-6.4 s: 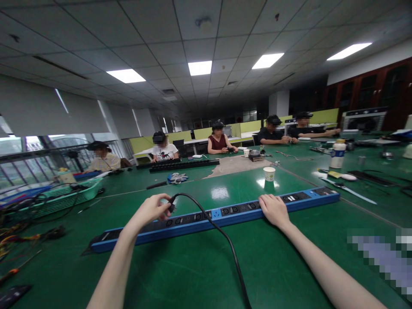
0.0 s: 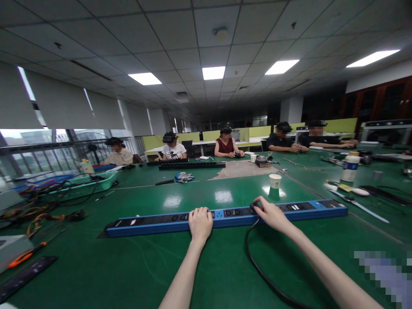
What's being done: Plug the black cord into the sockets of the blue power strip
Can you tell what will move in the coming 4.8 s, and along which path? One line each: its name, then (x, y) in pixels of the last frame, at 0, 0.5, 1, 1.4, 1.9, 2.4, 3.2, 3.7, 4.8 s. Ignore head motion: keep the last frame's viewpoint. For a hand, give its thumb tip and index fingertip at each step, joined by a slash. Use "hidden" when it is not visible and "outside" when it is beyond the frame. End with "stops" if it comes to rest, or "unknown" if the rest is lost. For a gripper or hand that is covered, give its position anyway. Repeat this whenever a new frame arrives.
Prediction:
black power cord with plug: (253, 262) (252, 267) (250, 264) (250, 263) (250, 262) (249, 262) (276, 255) (271, 252) (271, 230)
left hand: (209, 212)/(211, 211) (212, 216)/(212, 208) (216, 240)/(221, 219) (216, 239)/(220, 218) (217, 234)/(220, 214) stops
right hand: (257, 207)/(256, 204) (251, 209)/(250, 206) (248, 208)/(246, 205) (249, 208)/(248, 204) (248, 208)/(247, 205) (244, 209)/(245, 207) (269, 200)/(267, 200) (273, 209)/(264, 203) (260, 200)/(267, 199)

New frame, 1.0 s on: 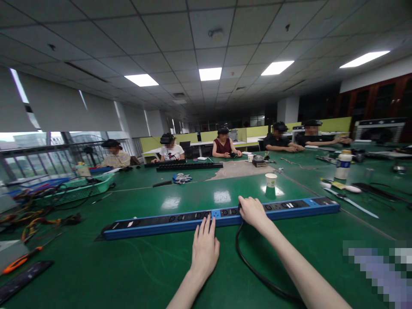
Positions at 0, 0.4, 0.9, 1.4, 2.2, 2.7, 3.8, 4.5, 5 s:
black power cord with plug: (246, 262) (246, 261) (246, 260) (245, 260) (271, 253) (266, 249) (266, 228) stops
right hand: (244, 207)/(242, 204) (245, 207)/(244, 204) (244, 207)/(243, 204) (240, 208)/(242, 206) (265, 199)/(263, 199) (268, 208)/(260, 202) (256, 199)/(263, 198) (255, 202)/(262, 202) (256, 201)/(261, 203)

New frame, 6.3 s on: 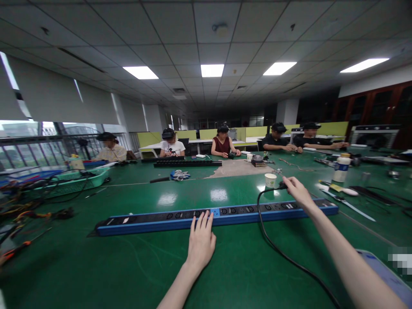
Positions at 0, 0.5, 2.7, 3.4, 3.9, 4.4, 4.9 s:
black power cord with plug: (273, 245) (273, 251) hidden (297, 250) (299, 246) (298, 246) (307, 250)
right hand: (285, 180)/(284, 184) (281, 204)/(280, 200) unknown

